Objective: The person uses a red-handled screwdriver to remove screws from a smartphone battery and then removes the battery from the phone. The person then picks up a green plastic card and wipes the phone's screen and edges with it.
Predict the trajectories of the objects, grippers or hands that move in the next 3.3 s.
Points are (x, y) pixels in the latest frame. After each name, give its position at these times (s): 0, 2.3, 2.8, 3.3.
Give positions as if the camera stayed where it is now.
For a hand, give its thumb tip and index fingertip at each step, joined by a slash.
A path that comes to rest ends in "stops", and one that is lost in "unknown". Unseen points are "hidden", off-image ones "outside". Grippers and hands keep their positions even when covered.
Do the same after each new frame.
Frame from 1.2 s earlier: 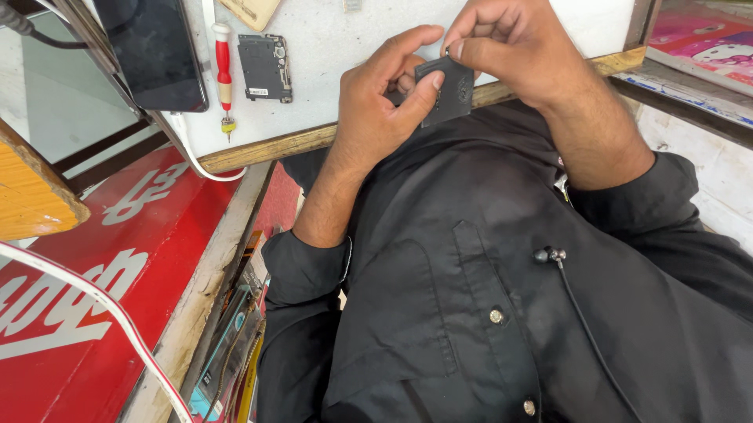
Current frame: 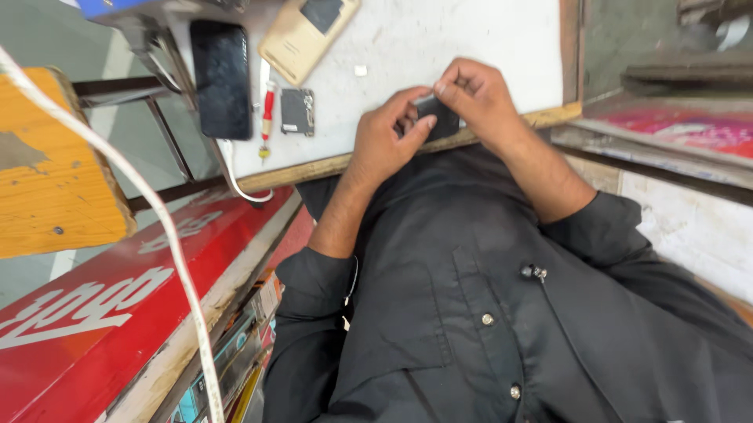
black phone battery: (437, 118) (439, 29) (426, 25) (426, 25)
left hand: (432, 122)/(426, 92) outside outside outside
right hand: (438, 87)/(441, 93) (456, 72)/(442, 70) (431, 101)/(418, 86) (447, 87)/(435, 77)

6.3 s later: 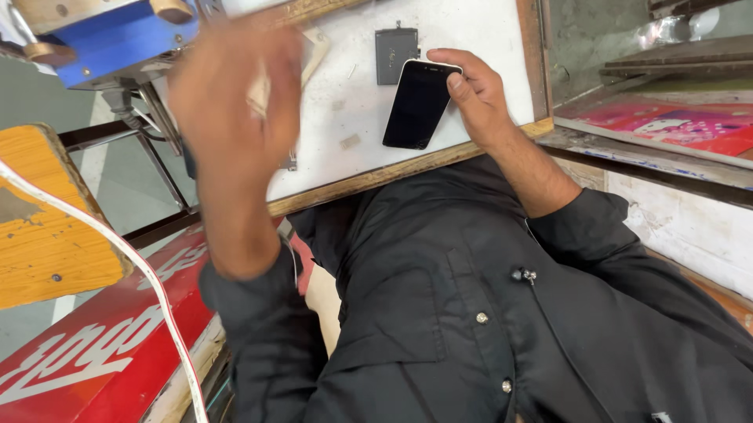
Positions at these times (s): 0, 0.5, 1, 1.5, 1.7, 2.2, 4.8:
right hand: (451, 78)/(433, 55) (442, 82)/(433, 57) (430, 97)/(424, 72) (431, 81)/(424, 69) (431, 84)/(418, 74) (434, 81)/(418, 72) (435, 94)/(418, 86)

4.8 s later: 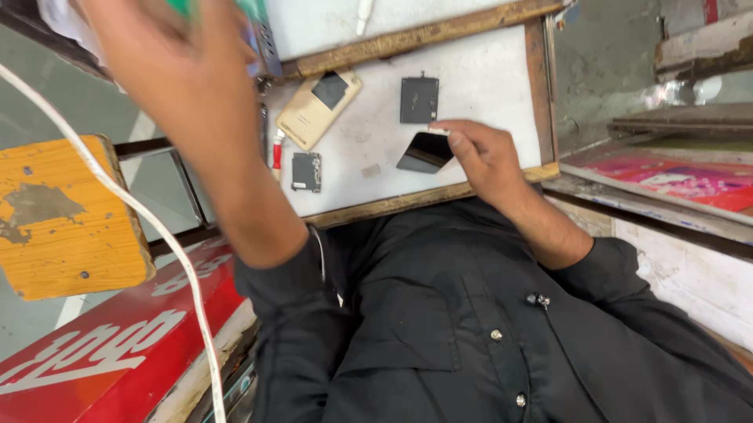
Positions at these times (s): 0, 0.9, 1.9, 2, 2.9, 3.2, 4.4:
green plastic card: hidden (351, 188) (384, 151) (385, 151) (394, 151) (401, 148) (408, 175)
right hand: (451, 133)/(436, 126) (444, 116)/(443, 120) (439, 135)/(437, 134) (439, 135)/(438, 135) (440, 134)/(442, 137) (446, 136)/(445, 136) (447, 133)/(457, 141)

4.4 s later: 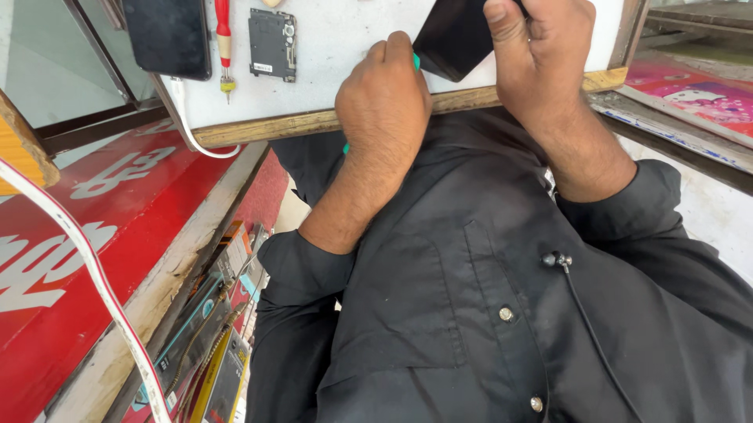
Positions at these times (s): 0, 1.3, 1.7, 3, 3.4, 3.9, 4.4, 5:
opened smartphone with black screen and white frame: (458, 35) (458, 30) (449, 30) (444, 25) (415, 34) (431, 27) (451, 37) (447, 19)
green plastic card: (415, 63) (420, 43) (327, 122) (238, 18) (224, 66) (231, 40) (248, 33) (252, 44)
left hand: (412, 66)/(403, 58) (429, 18)/(423, 1) (401, 72)/(396, 57) (388, 23)/(403, 16) (346, 37)/(361, 33) (384, 22)/(387, 19) (426, 22)/(421, 7) (396, 30)/(409, 18)
right hand: (493, 0)/(500, 17) (479, 16)/outside (481, 17)/outside (453, 16)/outside (456, 30)/(427, 11) (460, 27)/(453, 19) (456, 12)/(454, 13) (458, 26)/(440, 7)

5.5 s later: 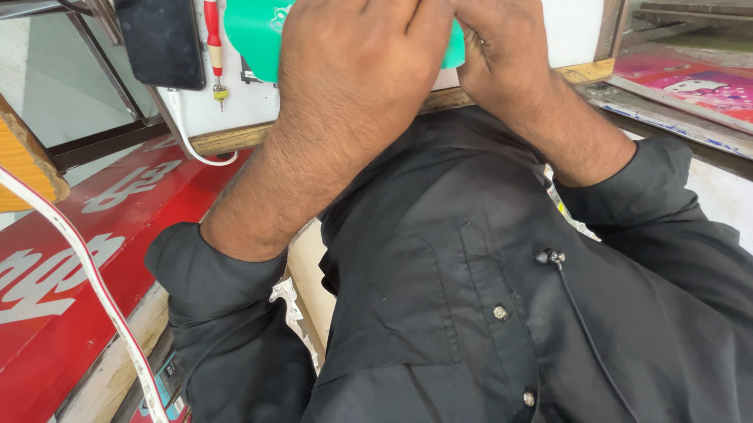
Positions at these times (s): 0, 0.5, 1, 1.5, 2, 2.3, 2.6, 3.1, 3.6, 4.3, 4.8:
opened smartphone with black screen and white frame: (424, 26) (417, 32) (411, 38) (414, 34) (414, 33) (414, 33) (414, 33) (433, 33) (431, 37) (434, 52) (431, 52)
green plastic card: (261, 35) (286, 38) (344, 59) (358, 88) (360, 85) (364, 86) (373, 99) (387, 119) (381, 118) (287, 129) (428, 159)
left hand: (417, 20)/(419, 12) (434, 21)/(435, 35) (331, 46)/(335, 28) (359, 53)/(359, 25) (358, 54)/(361, 22) (354, 59)/(358, 19) (364, 77)/(369, 46) (385, 97)/(387, 67) (389, 88)/(383, 63) (326, 101)/(330, 79) (409, 117)/(392, 91)
right hand: (470, 17)/(443, 14) (443, 34)/(454, 27) (458, 20)/(444, 12) (459, 10)/(472, 28) (456, 17)/(470, 31) (456, 16)/(470, 32) (455, 16)/(457, 9) (401, 67)/(441, 43) (406, 76)/(441, 46) (404, 79)/(446, 54) (404, 77)/(449, 58)

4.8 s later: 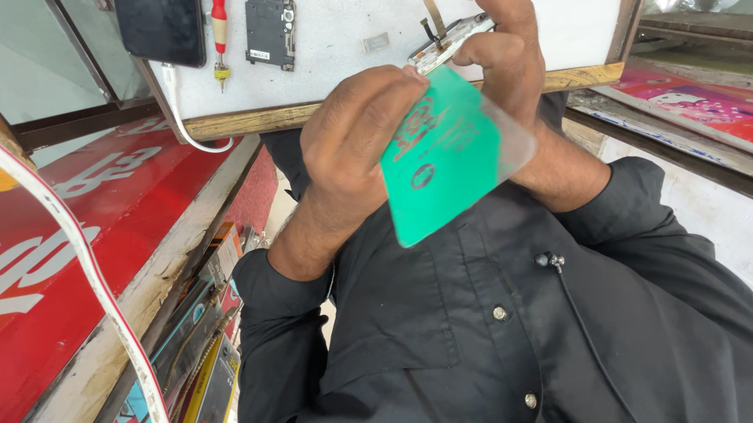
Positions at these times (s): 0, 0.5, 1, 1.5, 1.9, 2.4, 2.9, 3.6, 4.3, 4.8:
opened smartphone with black screen and white frame: (451, 42) (450, 43) (458, 45) (533, 5) outside hidden hidden hidden hidden hidden
green plastic card: (447, 153) (403, 143) (421, 164) (505, 98) (534, 66) (492, 21) (526, 105) (556, 103) (558, 102) (539, 108)
left hand: (428, 108)/(416, 79) (414, 105)/(403, 73) (435, 111)/(426, 72) (515, 78)/(506, 25) (523, 55)/outside (516, 9)/outside (515, 38)/(497, 6) (525, 46)/(514, 32) (525, 42)/(515, 28) (536, 31)/outside
right hand: (419, 67)/(470, 50) (412, 76)/(467, 48) (420, 80)/(477, 54) (487, 53)/(555, 22) (499, 39)/(576, 6) outside unknown

